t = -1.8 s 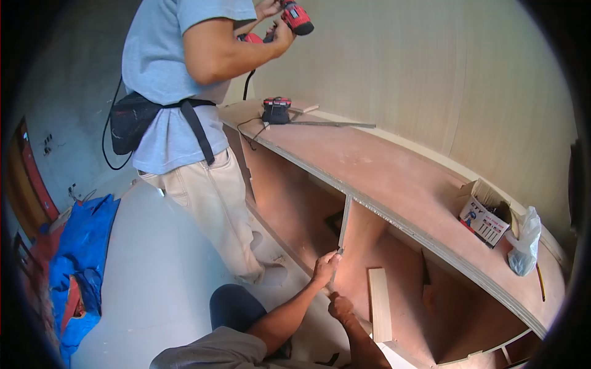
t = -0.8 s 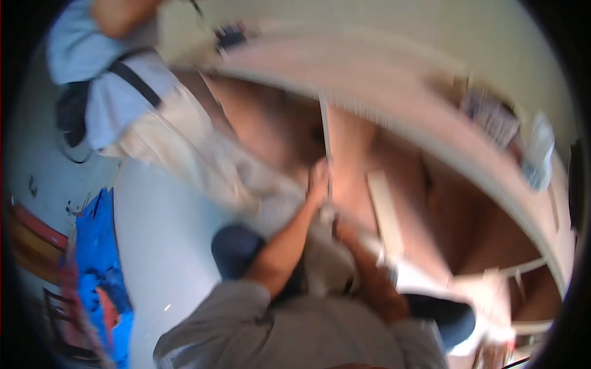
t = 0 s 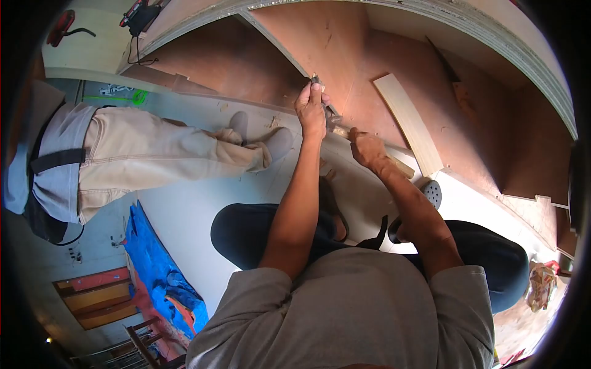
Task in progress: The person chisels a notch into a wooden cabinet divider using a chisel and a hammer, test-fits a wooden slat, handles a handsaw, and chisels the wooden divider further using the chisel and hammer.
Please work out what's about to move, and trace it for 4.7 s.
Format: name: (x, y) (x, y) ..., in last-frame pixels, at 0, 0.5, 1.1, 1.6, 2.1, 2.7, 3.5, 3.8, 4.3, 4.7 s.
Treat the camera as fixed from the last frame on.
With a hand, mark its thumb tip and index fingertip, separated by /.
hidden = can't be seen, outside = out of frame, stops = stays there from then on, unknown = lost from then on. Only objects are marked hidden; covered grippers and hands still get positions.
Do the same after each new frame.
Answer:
metal chisel with dark handle: (323, 96) (322, 100) (324, 96) (324, 97) (325, 96) (325, 97) (317, 107) (324, 106) stops
wooden-handled claw hammer: (368, 147) (368, 154) (367, 150) (373, 152) (372, 145) (375, 142) (376, 160) (375, 162) (371, 161) (375, 153)
right hand: (356, 141)/(355, 137) (356, 149)/(355, 144) (355, 146)/(353, 141) (359, 146)/(357, 142) (360, 141)/(356, 136) (361, 139)/(358, 133) (367, 157)/(363, 154) (364, 158)/(360, 155) (360, 158)/(355, 155) (364, 150)/(361, 146)

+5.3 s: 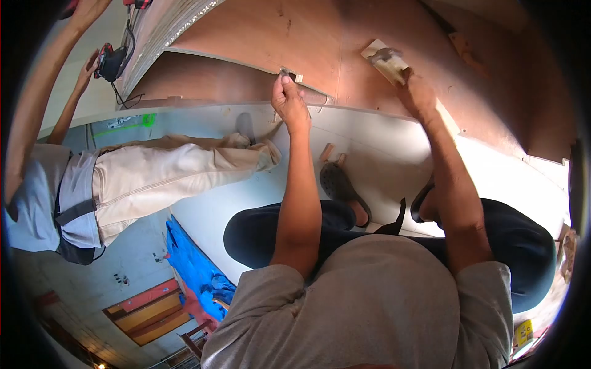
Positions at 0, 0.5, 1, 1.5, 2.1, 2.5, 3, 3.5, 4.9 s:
metal chisel with dark handle: (296, 94) (310, 99) (312, 107) (308, 103) (317, 110) (319, 110) (319, 104) (320, 112) (326, 110)
wooden-handled claw hammer: (413, 88) (429, 96) stops
left hand: (286, 75)/(292, 75) (292, 78)/(293, 78) (292, 89)/(295, 91) (288, 85)/(289, 89) (300, 92)/(301, 92) (301, 91)/(301, 89) (297, 88)/(297, 87) (302, 89)/(302, 88) (311, 92)/(321, 96)
right hand: (402, 79)/(406, 75) (318, 119)/(318, 105) (310, 121)/(317, 108) (309, 115)/(315, 107) (319, 122)/(325, 115) (321, 123)/(328, 117) (322, 116)/(330, 109) (322, 122)/(330, 116) (324, 120)/(328, 110)

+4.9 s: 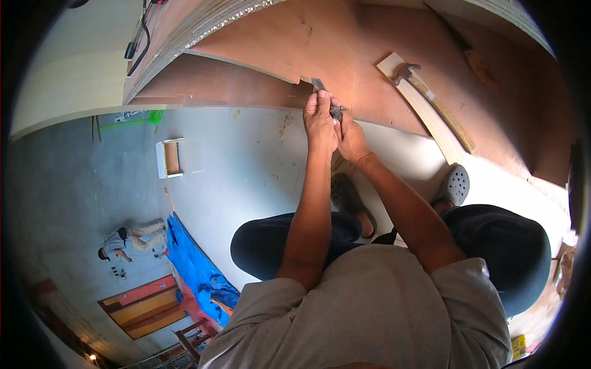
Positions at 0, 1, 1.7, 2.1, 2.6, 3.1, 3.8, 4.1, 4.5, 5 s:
left hand: (320, 91)/(330, 95) (316, 90)/(321, 93) (315, 89)/(312, 87) (314, 87)/(310, 91) (310, 88)/(309, 89) (307, 85)/(305, 90) (313, 88)/(312, 92) (312, 87)/(309, 92) (308, 90)/(306, 97) (309, 87)/(313, 95)

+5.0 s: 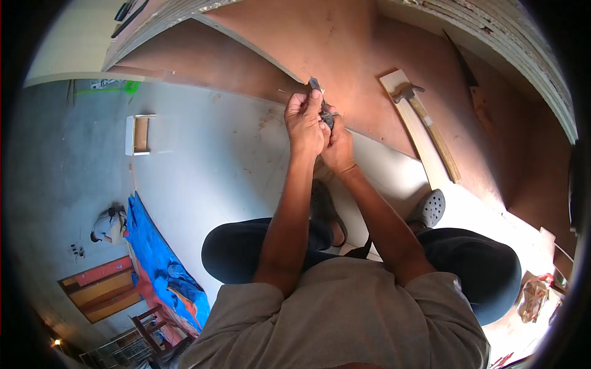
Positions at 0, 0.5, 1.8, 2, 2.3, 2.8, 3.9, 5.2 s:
metal chisel with dark handle: (326, 113) (322, 112) (325, 113) (329, 116) (334, 114) (327, 114) (326, 113) (402, 118)
left hand: (315, 89)/(315, 99) (312, 85)/(312, 97) (313, 85)/(314, 96) (316, 88)/(316, 99) (322, 87)/(324, 98) (314, 86)/(315, 100) (312, 85)/(317, 91) (316, 98)/(303, 82)
right hand: (323, 122)/(329, 114) (318, 122)/(325, 112) (320, 119)/(327, 114) (318, 125)/(326, 118) (326, 122)/(333, 116) (321, 122)/(328, 116) (320, 123)/(327, 117) (408, 120)/(413, 117)

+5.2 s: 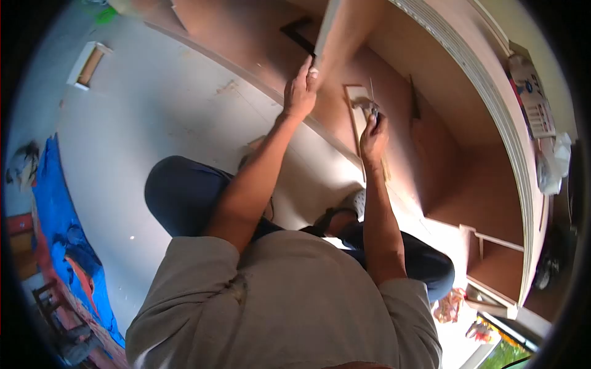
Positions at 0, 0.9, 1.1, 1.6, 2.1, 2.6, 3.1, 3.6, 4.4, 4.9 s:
metal chisel with dark handle: (374, 109) (407, 151) stops
wooden-handled claw hammer: (373, 137) (375, 130) (371, 140) (382, 152) (421, 151) (447, 128) (408, 114) (352, 100) (339, 109) (350, 98)
pale wooden slat: (364, 135) (364, 135) (355, 146) (353, 154) (343, 107) (356, 95) (358, 94) (353, 84) (366, 88) (356, 84)
left hand: (316, 72)/(310, 57) (332, 146)/(324, 140) (352, 137)/(345, 137) (343, 140)/(351, 146) (314, 96)/(334, 95) (325, 83)/(345, 87) (331, 83)/(354, 84) (335, 91)/(349, 89) (337, 92)/(348, 99) (336, 84)/(349, 83)
right hand: (373, 115)/(374, 116) (368, 129)/(374, 124) (365, 134)/(368, 138) (377, 128)/(381, 139) (425, 123)/(415, 129) (444, 110)/(443, 124) (401, 117)/(401, 103) (332, 98)/(327, 83) (325, 106)/(324, 79) (335, 92)/(339, 80)

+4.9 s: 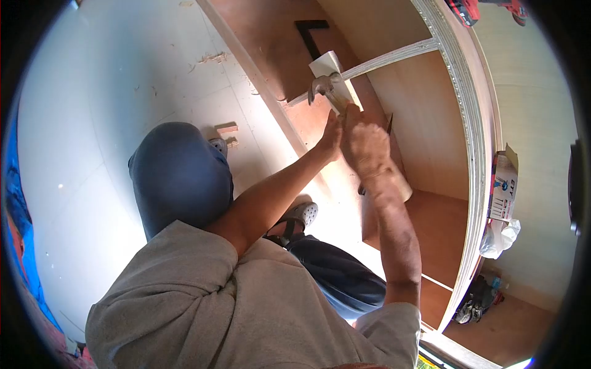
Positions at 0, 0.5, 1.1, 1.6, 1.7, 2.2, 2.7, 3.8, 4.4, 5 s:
wooden-handled claw hammer: (361, 136) (327, 168) (350, 136) (349, 133) (348, 132) (361, 135) (361, 135) (370, 196) (371, 197) (375, 195)
pale wooden slat: (352, 111) (359, 117) (357, 110) (355, 109) (355, 109) (359, 110) (352, 111) (330, 119) (327, 117) (326, 116)
left hand: (341, 108)/(352, 112) (343, 103)/(351, 103) (343, 108)/(350, 114) (341, 105)/(352, 113) (341, 104)/(353, 112) (347, 102)/(355, 106) (347, 100)/(359, 109) (341, 63)/(331, 57) (334, 63)/(320, 52) (343, 55)/(332, 50)
right hand: (347, 122)/(354, 111) (315, 163)/(323, 150) (330, 123)/(338, 117) (327, 124)/(333, 118) (329, 122)/(336, 116) (344, 118)/(356, 111) (346, 118)/(355, 113) (391, 186)/(380, 185) (390, 188)/(379, 185) (395, 184)/(380, 180)

